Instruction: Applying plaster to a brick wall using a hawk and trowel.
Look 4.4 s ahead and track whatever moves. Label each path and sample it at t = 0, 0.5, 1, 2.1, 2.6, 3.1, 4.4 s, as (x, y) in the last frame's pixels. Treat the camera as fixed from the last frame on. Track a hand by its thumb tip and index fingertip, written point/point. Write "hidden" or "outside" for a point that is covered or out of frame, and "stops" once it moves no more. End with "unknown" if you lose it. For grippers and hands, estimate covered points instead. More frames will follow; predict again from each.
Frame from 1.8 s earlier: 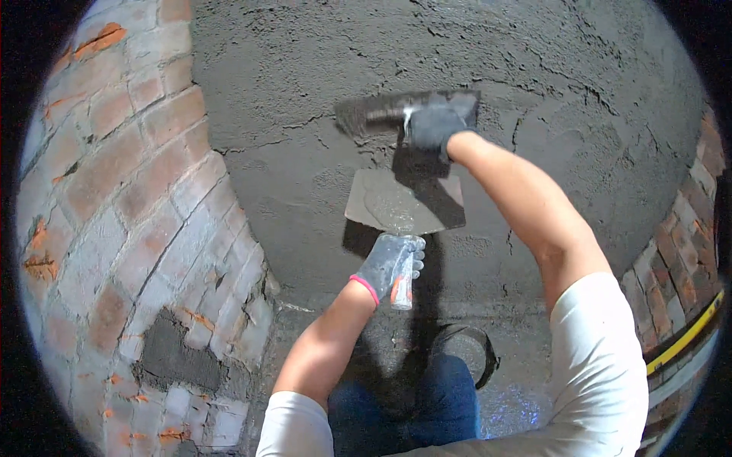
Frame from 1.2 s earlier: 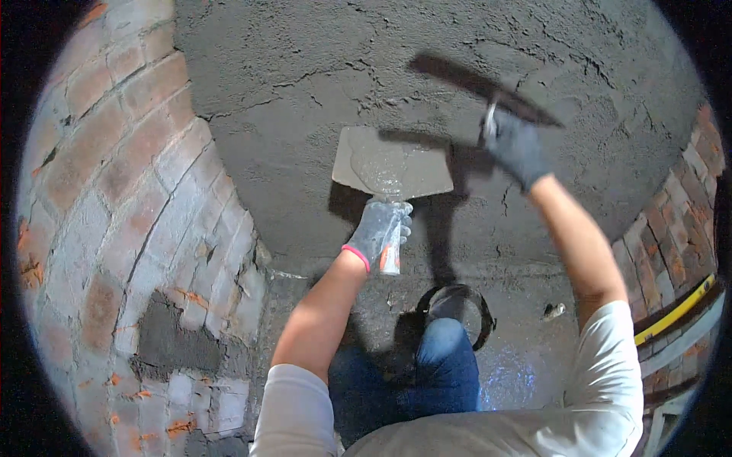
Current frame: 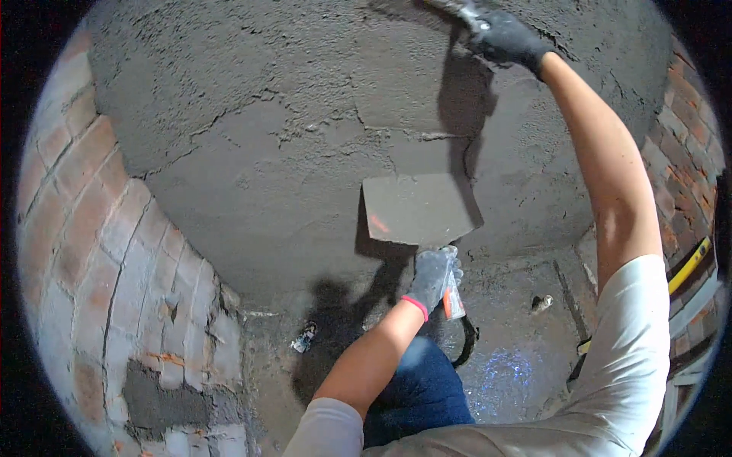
square plastering hawk: (421, 210) (380, 234) (355, 337) (392, 369) (391, 368) (384, 335) (269, 218)
long steel plastering trowel: (455, 9) (405, 191) (486, 329) (456, 318) (450, 336) (440, 320) (341, 55)
black mortar bucket: (448, 339) (448, 339) (448, 339) (429, 332) (428, 334) (426, 340) (426, 340)
left hand: (455, 250)/(454, 254) (430, 256)/(428, 265) (340, 350)/(338, 348) (370, 388)/(367, 368) (378, 382)/(378, 369) (372, 370)/(375, 373) (278, 256)/(286, 265)
right hand: (474, 40)/(474, 24) (418, 220)/(426, 212) (482, 333)/(486, 324) (434, 341)/(430, 333) (440, 354)/(437, 345) (435, 333)/(433, 324) (329, 98)/(342, 86)

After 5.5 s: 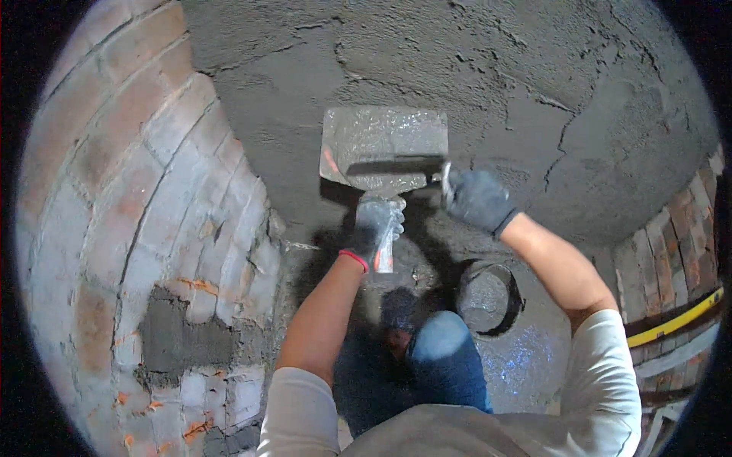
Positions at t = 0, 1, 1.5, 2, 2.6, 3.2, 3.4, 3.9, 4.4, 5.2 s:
square plastering hawk: (383, 149) (322, 177) (372, 189) (402, 189) (390, 164) (456, 189) (444, 190) (440, 193) (415, 243) (436, 335)
long steel plastering trowel: (421, 167) outside (429, 109) outside (451, 194) (508, 145) (495, 100) (565, 53) (499, 268) (527, 278)
left hand: (392, 202)/(400, 205) (325, 232)/(326, 230) (372, 233)/(371, 238) (413, 230)/(416, 235) (383, 227)/(386, 233) (435, 237)/(435, 233) (444, 246)/(442, 248) (453, 236)/(451, 243) (389, 291)/(395, 286) (414, 360)/(412, 356)
right hand: (450, 191)/(455, 184) (377, 13)/(390, 15) (438, 132)/(445, 131) (498, 26)/(508, 21) (478, 218)/(479, 208) (513, 178)/(517, 175) (500, 128)/(504, 130) (542, 79)/(549, 87) (486, 295)/(489, 288) (498, 279)/(503, 279)

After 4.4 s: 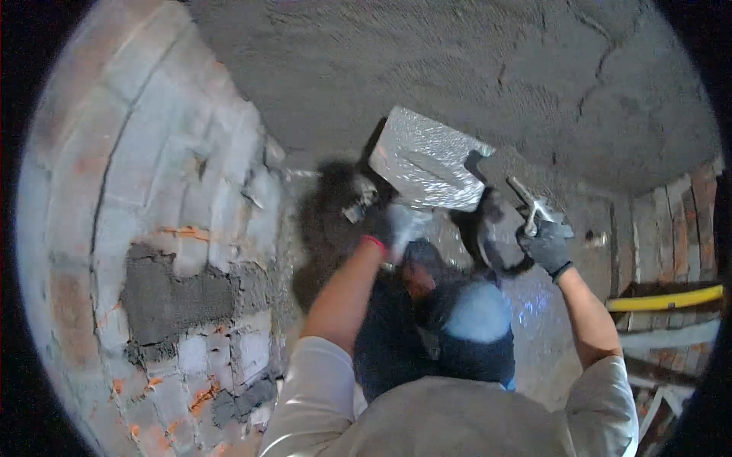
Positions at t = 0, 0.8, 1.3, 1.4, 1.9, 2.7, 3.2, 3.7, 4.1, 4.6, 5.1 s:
square plastering hawk: (428, 161) (450, 269) (461, 271) (455, 268) (456, 260) (444, 251) (344, 162) (285, 132) (269, 113) (264, 134) (291, 86)
long steel plastering trowel: (525, 194) (547, 210) (535, 232) (528, 228) (537, 217) (484, 221) (409, 111) (359, 112) (357, 89) (247, 58) outside
left hand: (400, 219)/(405, 213) (427, 297)/(424, 292) (430, 303)/(431, 297) (439, 301)/(437, 296) (444, 290)/(441, 283) (420, 260)/(416, 249) (352, 209)/(347, 198) (291, 179)/(296, 178) (277, 168)/(278, 179) (279, 178)/(282, 177) (272, 144)/(276, 155)
right hand: (511, 225)/(514, 216) (516, 208)/(521, 208) (508, 242)/(509, 239) (516, 246)/(513, 240) (509, 243)/(498, 227) (480, 240)/(471, 230) (438, 145)/(438, 131) (373, 152)/(375, 148) (359, 104)/(356, 88) (271, 74)/(274, 65) (240, 1)/outside

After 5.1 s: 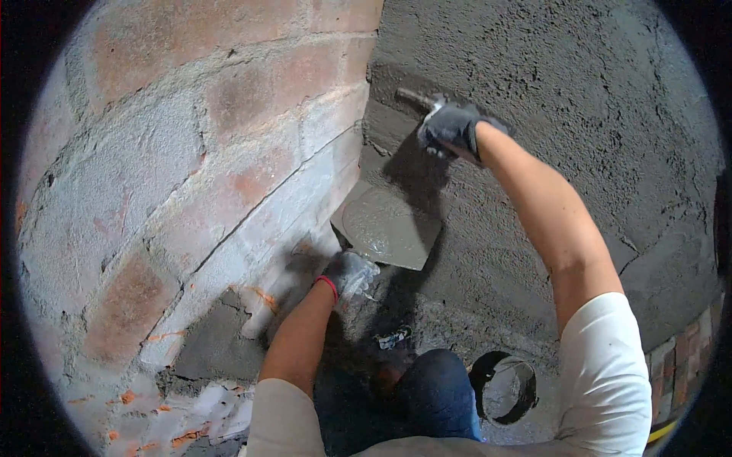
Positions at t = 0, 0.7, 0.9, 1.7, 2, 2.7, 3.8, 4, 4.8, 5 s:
square plastering hawk: (387, 226) (379, 243) (386, 239) (419, 243) (403, 244) (391, 241) (378, 236) (377, 261) (361, 239) (377, 247)
long steel plastering trowel: (440, 107) (455, 123) (481, 111) (456, 137) (491, 87) (440, 132) (409, 274) (398, 249) (449, 271) (450, 271)
left hand: (350, 266)/(349, 276) (373, 294)/(372, 299) (373, 276)/(378, 285) (408, 295)/(406, 299) (396, 288)/(397, 292) (383, 283)/(388, 290) (389, 296)/(388, 300) (388, 311)/(391, 316) (356, 290)/(363, 302) (361, 302)/(367, 314)
right hand: (406, 143)/(412, 144) (453, 167)/(440, 152) (483, 154)/(476, 143) (443, 167)/(449, 167) (474, 119)/(480, 118) (430, 161)/(435, 163) (413, 309)/(414, 293) (395, 295)/(404, 285) (445, 295)/(451, 278) (447, 283)/(446, 268)

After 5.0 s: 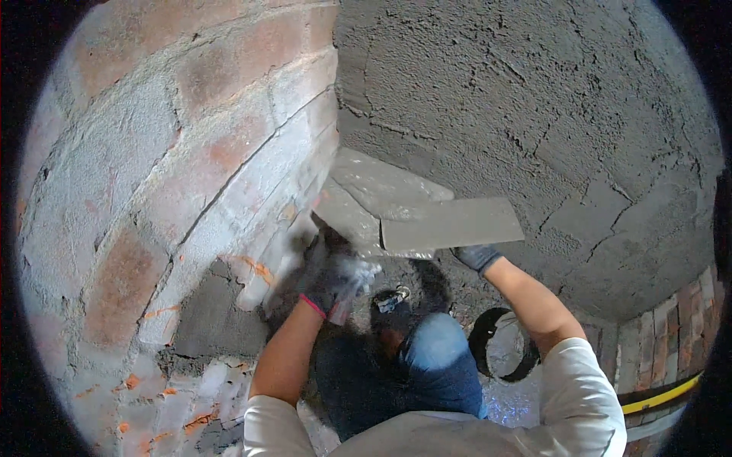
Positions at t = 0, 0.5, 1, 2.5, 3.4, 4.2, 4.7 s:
square plastering hawk: (375, 202) (354, 259) (379, 236) (386, 247) (367, 282) (343, 265) (353, 234)
long steel plastering trowel: (451, 224) (395, 178) (400, 123) (410, 211) (408, 218) (417, 102) (510, 367)
left hand: (362, 259)/(369, 271) (352, 303)/(354, 302) (375, 284)/(375, 289) (390, 289)/(386, 286) (372, 325)/(371, 325) (330, 274)/(325, 258) (318, 240)/(312, 237)
right hand: (448, 237)/(447, 222) (396, 196)/(398, 183) (387, 150)/(395, 151) (411, 256)/(417, 240) (398, 234)/(399, 226) (416, 144)/(416, 148) (503, 391)/(499, 393)

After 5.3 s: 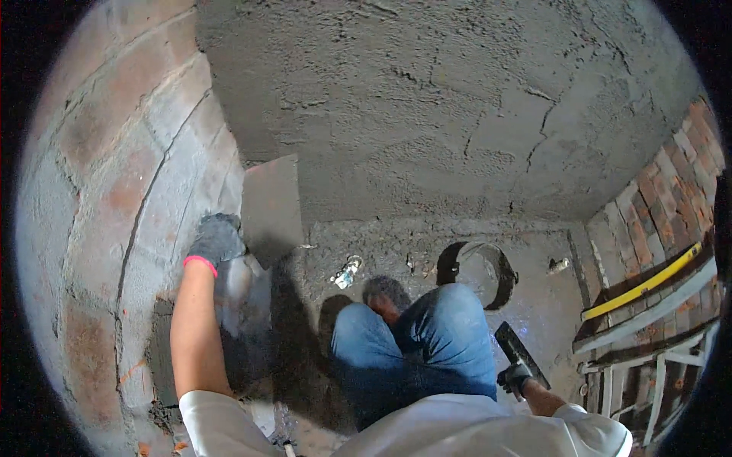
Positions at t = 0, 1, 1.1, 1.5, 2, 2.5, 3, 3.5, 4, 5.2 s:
square plastering hawk: (272, 209) (273, 221) (270, 223) stops
long steel plastering trowel: (520, 356) (506, 304) (497, 299) (480, 288) stops
right hand: (500, 373)/(501, 379) (492, 325)/(494, 325) (493, 322)/(497, 318) (470, 301)/(474, 288) (468, 301)/(470, 290) (470, 299)/(471, 289) (469, 298)/(471, 289) (471, 301)/(475, 300) (472, 300)/(474, 297) (466, 300)/(467, 290)

